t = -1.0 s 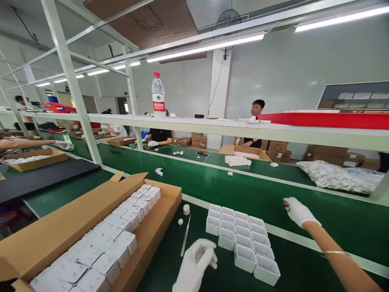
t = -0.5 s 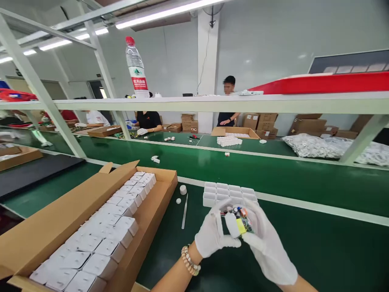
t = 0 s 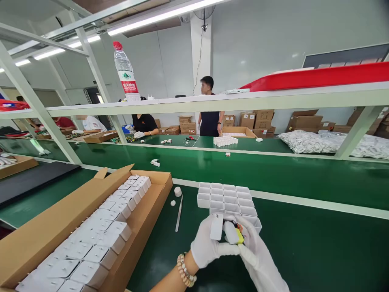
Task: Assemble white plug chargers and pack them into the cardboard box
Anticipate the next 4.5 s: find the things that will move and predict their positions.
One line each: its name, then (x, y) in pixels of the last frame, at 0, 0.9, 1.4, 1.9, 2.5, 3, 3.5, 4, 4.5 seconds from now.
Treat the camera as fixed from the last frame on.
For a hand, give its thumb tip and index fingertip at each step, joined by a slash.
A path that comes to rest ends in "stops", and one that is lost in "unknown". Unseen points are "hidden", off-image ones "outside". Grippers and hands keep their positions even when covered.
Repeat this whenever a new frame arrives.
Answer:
circuit board with wired white plug cap: (229, 231) (232, 234) (222, 245) (219, 223) (226, 234) (218, 248) (217, 231) (216, 215) (216, 209)
white plastic charger shell: (232, 211) (232, 211) (232, 211) (232, 211) (232, 211) (232, 211) (232, 211) (233, 219) (231, 239)
left hand: (242, 252)/(234, 219) (230, 249)/(234, 208) (231, 283)/(241, 239) (222, 255)/(229, 214) (232, 266)/(239, 226) (218, 253)/(226, 235) unknown
right hand: (237, 238)/(236, 214) (252, 234)/(239, 227) (229, 235)/(216, 250) (242, 229)/(221, 225) (238, 225)/(224, 243) (234, 225)/(220, 246) (233, 231)/(226, 244) (238, 227)/(233, 227) (242, 241)/(228, 227)

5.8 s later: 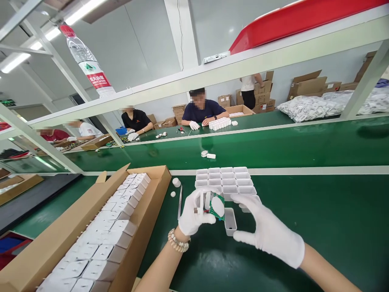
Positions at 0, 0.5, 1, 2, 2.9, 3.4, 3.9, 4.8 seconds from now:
circuit board with wired white plug cap: (213, 205) (219, 212) (226, 222) (227, 214) (220, 213) (232, 227) stops
left hand: (215, 225)/(216, 194) (225, 234)/(224, 199) (232, 252)/(230, 210) (234, 228)/(230, 202) (230, 233)/(226, 200) (240, 251)/(241, 211) (241, 249)/(241, 211) (241, 242)/(240, 210)
right hand: (236, 233)/(228, 199) (225, 236)/(225, 208) (226, 228)/(228, 209) (229, 235)/(228, 208) (227, 240)/(223, 210) (232, 224)/(230, 203) (233, 224)/(230, 202) (231, 227)/(228, 205)

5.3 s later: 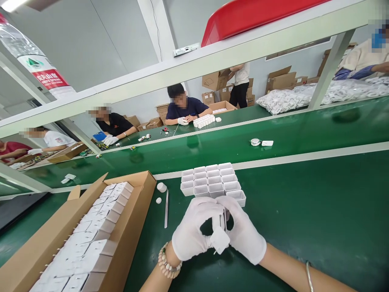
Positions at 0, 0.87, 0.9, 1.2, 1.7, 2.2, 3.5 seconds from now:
circuit board with wired white plug cap: (219, 230) (220, 237) (221, 239) (225, 236) (224, 233) (221, 232) (217, 225)
white plastic charger shell: (222, 221) (217, 226) (218, 228) (222, 228) (224, 222) (222, 221) (220, 223)
left hand: (227, 245)/(225, 213) (224, 257)/(222, 212) (225, 259)/(224, 214) (225, 260)/(223, 207) (234, 235)/(224, 198) (226, 237)/(221, 198) (228, 230)/(218, 197)
right hand: (218, 226)/(214, 206) (227, 239)/(205, 211) (225, 242)/(205, 215) (217, 249)/(210, 227) (218, 235)/(217, 217) (214, 232)/(210, 213) (213, 229)/(207, 212)

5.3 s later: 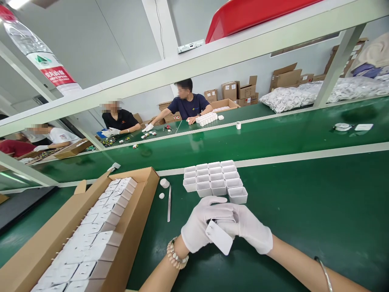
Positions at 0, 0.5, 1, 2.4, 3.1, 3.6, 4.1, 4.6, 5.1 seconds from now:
circuit board with wired white plug cap: (221, 232) (221, 230) (222, 233) (214, 215) (223, 216) (225, 223) (218, 218) (220, 219) (216, 215)
white plastic charger shell: (226, 224) (226, 223) (226, 224) (219, 221) (227, 224) (224, 234) (221, 228) (224, 236) (222, 223)
right hand: (215, 225)/(213, 221) (215, 234)/(209, 220) (215, 225)/(213, 224) (227, 200)/(205, 208) (221, 242)/(216, 221) (222, 251)/(211, 228) (213, 231)/(213, 213) (218, 208)/(218, 232) (215, 228)/(213, 205)

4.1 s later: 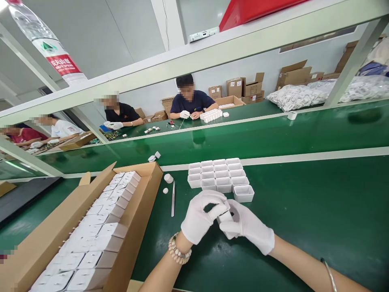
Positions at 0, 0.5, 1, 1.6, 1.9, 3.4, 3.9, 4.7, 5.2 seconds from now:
circuit board with wired white plug cap: (224, 215) (226, 216) (222, 211) (221, 240) (219, 240) (288, 233) (279, 226) (236, 202) (245, 178)
white plastic charger shell: (228, 225) (231, 233) (227, 219) (222, 249) (221, 249) (286, 246) (285, 237) (232, 213) (252, 194)
left hand: (226, 206)/(226, 206) (228, 200)/(228, 207) (231, 234)/(222, 207) (232, 263)/(227, 230) (220, 256)/(212, 227) (206, 252)/(206, 234) (205, 249)/(207, 234) (220, 217)/(222, 198) (231, 194)/(232, 186)
right hand: (220, 227)/(219, 210) (225, 205)/(224, 228) (220, 225)/(219, 202) (227, 238)/(223, 229) (239, 261)/(223, 240) (302, 264)/(290, 247) (296, 247)/(287, 231) (246, 208)/(235, 184) (256, 185)/(244, 183)

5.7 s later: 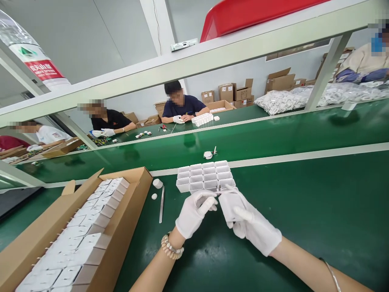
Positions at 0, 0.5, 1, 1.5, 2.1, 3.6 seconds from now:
circuit board with wired white plug cap: (226, 192) (227, 213) (224, 222) (227, 221) (229, 220) (228, 210)
white plastic charger shell: (230, 207) (230, 225) (233, 235) (234, 235) (235, 230) (229, 222)
left hand: (214, 199)/(215, 198) (219, 218)/(215, 215) (226, 223)/(224, 221) (231, 224)/(229, 229) (229, 225)/(230, 231) (236, 232)/(235, 206)
right hand: (232, 203)/(226, 186) (224, 238)/(225, 189) (225, 252)/(230, 193) (226, 252)/(229, 193) (227, 245)/(226, 192) (235, 222)/(229, 210)

